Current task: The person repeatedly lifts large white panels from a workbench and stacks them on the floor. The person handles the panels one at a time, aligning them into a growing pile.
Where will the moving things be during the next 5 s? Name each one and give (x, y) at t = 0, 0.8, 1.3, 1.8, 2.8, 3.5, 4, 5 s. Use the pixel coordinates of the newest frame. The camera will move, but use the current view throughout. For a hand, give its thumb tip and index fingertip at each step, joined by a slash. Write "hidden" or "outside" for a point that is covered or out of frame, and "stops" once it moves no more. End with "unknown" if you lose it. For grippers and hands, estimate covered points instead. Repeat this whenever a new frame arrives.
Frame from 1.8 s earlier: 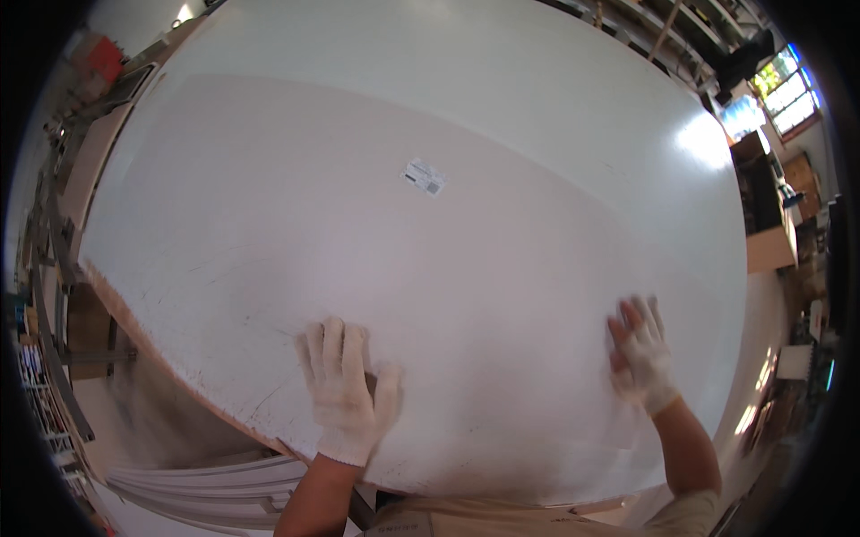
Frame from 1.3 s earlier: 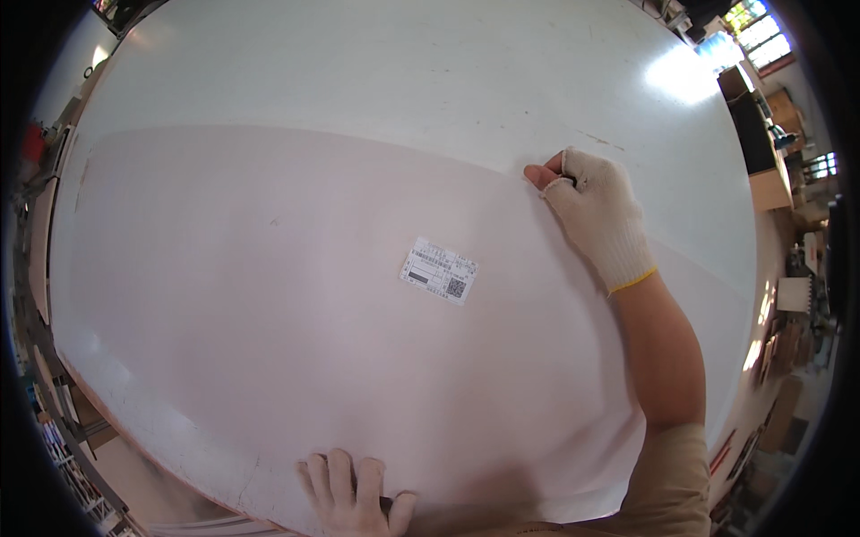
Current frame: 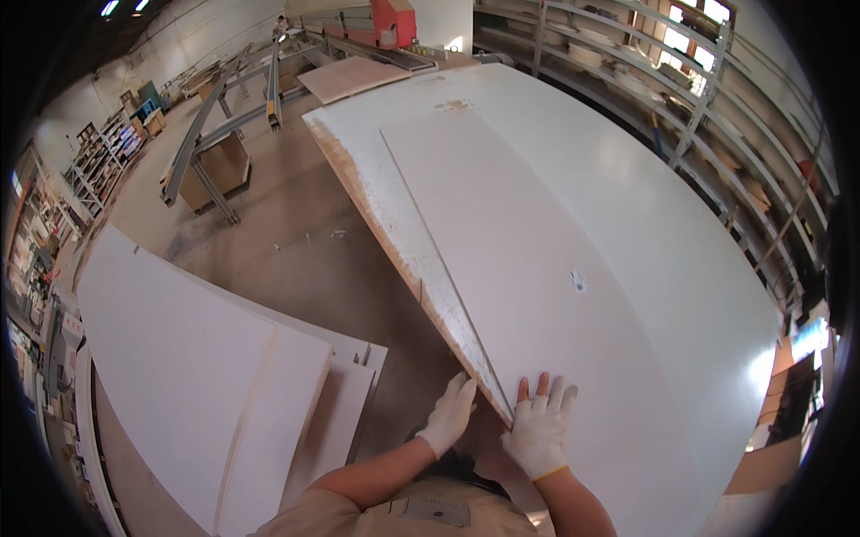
large white panel with label: (531, 315) (540, 363) (690, 370) (693, 382) (516, 407) (421, 441) (217, 426) (131, 356)
left hand: (469, 383)/(466, 374) (568, 436)/(557, 440) (591, 475)/(591, 452) (588, 470)/(592, 446) (493, 499)/(509, 475) outside (208, 492)/(212, 483) (173, 440)/(188, 438)
right hand: (505, 431)/(528, 386) outside/(602, 499) (792, 398)/(784, 382) (780, 390)/(779, 377) unknown

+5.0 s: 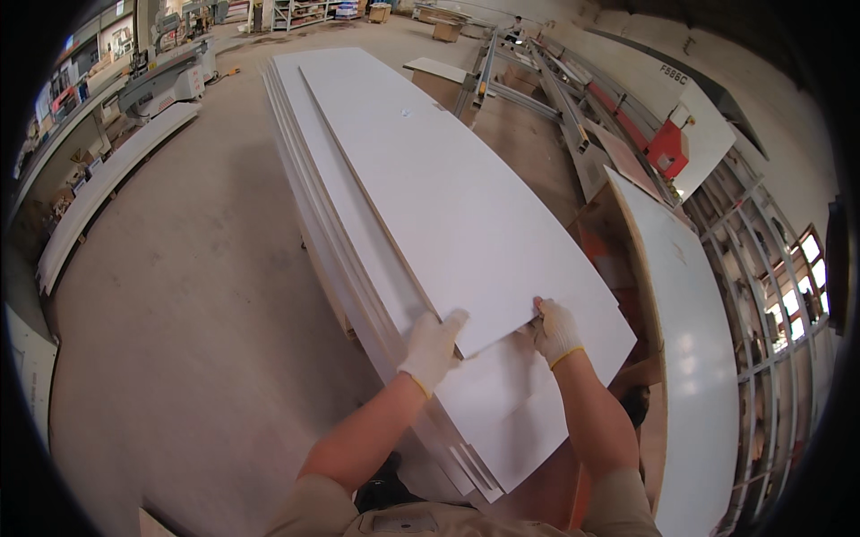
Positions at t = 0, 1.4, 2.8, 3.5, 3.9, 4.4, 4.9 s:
large white panel with label: (423, 188) (519, 230) stops
left hand: (467, 316)/(455, 321) (473, 315)/(459, 298) (495, 319)/(474, 297) (497, 311)/(476, 291) (501, 311)/(479, 291) (504, 318)/(482, 295) (503, 318)/(481, 293)
right hand: (540, 297)/(534, 298) (731, 517)/(733, 529) (594, 531)/(600, 526) outside outside outside outside

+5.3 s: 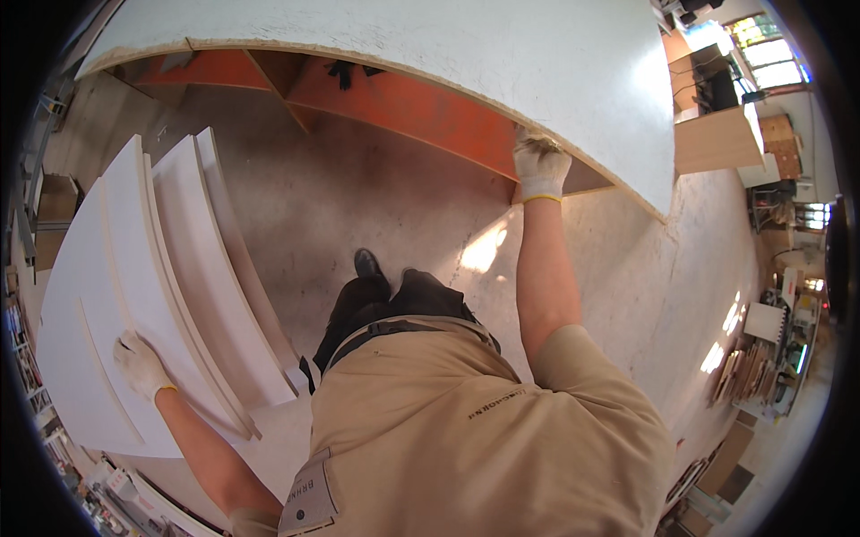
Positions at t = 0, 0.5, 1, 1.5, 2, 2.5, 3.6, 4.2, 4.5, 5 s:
right hand: (557, 128)/(549, 119) (457, 214)/(456, 210) (442, 43)/(456, 25) (446, 45)/(460, 26) (448, 44)/(461, 26) (448, 45)/(461, 28) (454, 83)/(466, 57) outside outside outside

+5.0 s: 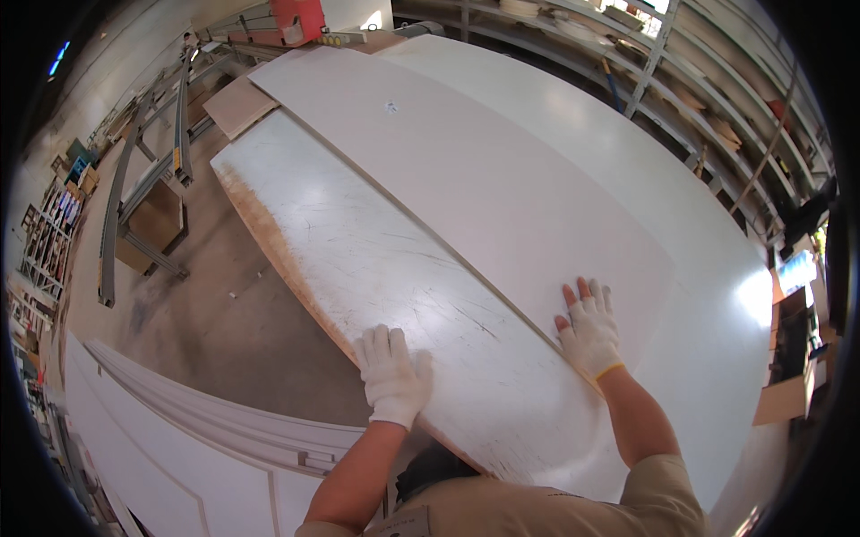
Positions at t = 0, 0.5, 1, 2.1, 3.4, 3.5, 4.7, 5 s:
large white panel with label: (464, 181) (510, 252) (560, 153) (545, 444) outside outside outside hidden
left hand: (422, 355)/(398, 333) (415, 360)/(396, 338) (407, 369)/(390, 342) (413, 380)/(376, 373) (432, 505)/(417, 483) (427, 510)/(411, 488) outside outside
right hand: (562, 319)/(571, 288) (660, 484)/(665, 458) (625, 246)/(629, 231) (590, 269)/(600, 261) (453, 282)/(471, 269) (443, 284)/(460, 270) (468, 408)/(459, 384) (664, 354)/(673, 341)

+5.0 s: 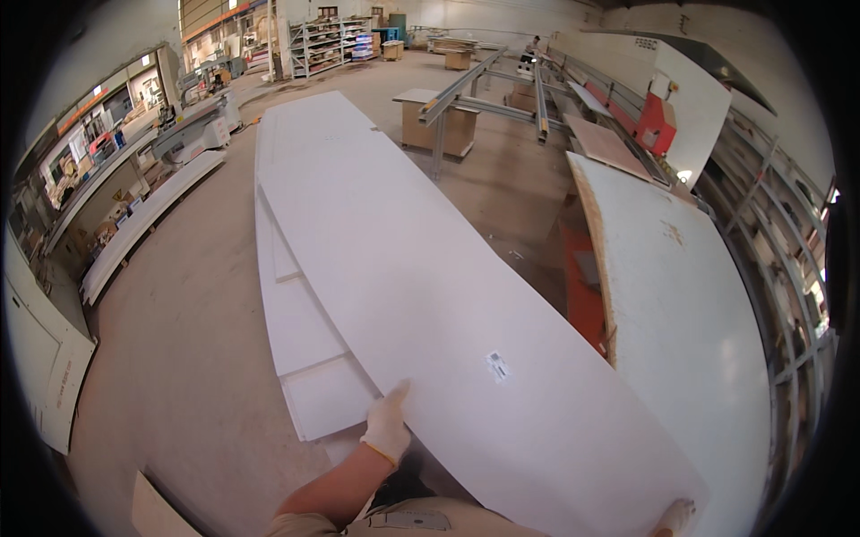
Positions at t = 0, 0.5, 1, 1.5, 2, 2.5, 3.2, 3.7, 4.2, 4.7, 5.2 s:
large white panel with label: (450, 329) (472, 375) (495, 362) (450, 305) (391, 259) (363, 225) (348, 214) (338, 202) stops
left hand: (414, 399)/(415, 386) (513, 500)/(515, 491) (458, 449)/(466, 452) (505, 473)/(507, 470) (428, 441)/(444, 462) (341, 366)/(359, 375) (307, 315)/(317, 328) (318, 310)/(324, 321) (381, 325)/(375, 316) (379, 329)/(373, 324) (373, 325)/(369, 321)
right hand: (679, 500)/(688, 499) (683, 530)/(687, 533) (676, 525)/(664, 529) (628, 467)/(629, 461) (518, 388)/(514, 378) (437, 333)/(433, 338) (394, 291)/(393, 299) (412, 321)/(414, 310) (605, 432)/(635, 413) (602, 439)/(631, 422) (602, 438)/(617, 425)

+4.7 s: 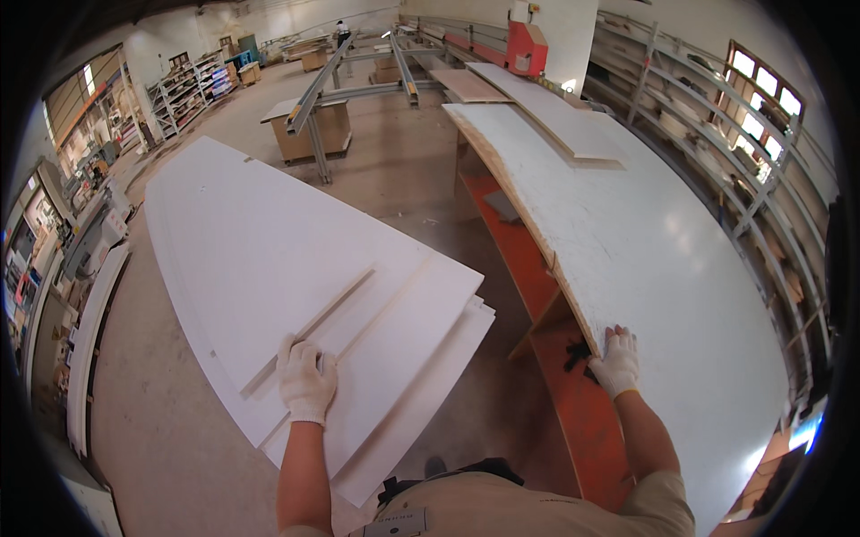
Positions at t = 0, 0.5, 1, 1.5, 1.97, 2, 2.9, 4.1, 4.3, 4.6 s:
large white panel with label: (548, 110) (548, 110) (548, 110) (548, 110) (662, 168) (665, 167) (660, 204) (627, 206) (629, 195) (613, 184)
left hand: (326, 356)/(318, 355) (319, 355)/(314, 353) (315, 355)/(309, 353) (304, 361)/(299, 359) (517, 313)/(520, 304) (532, 310)/(534, 301) (584, 320)/(584, 297) (576, 367)/(574, 355) stops
right hand: (592, 359)/(612, 332) (591, 359)/(600, 341) (590, 359)/(595, 342) (617, 300)/(622, 285) (626, 269)/(635, 259) (627, 273)/(637, 263) (693, 326)/(701, 323) (640, 284)/(647, 289) (638, 278)/(643, 286) (626, 254)/(631, 262)

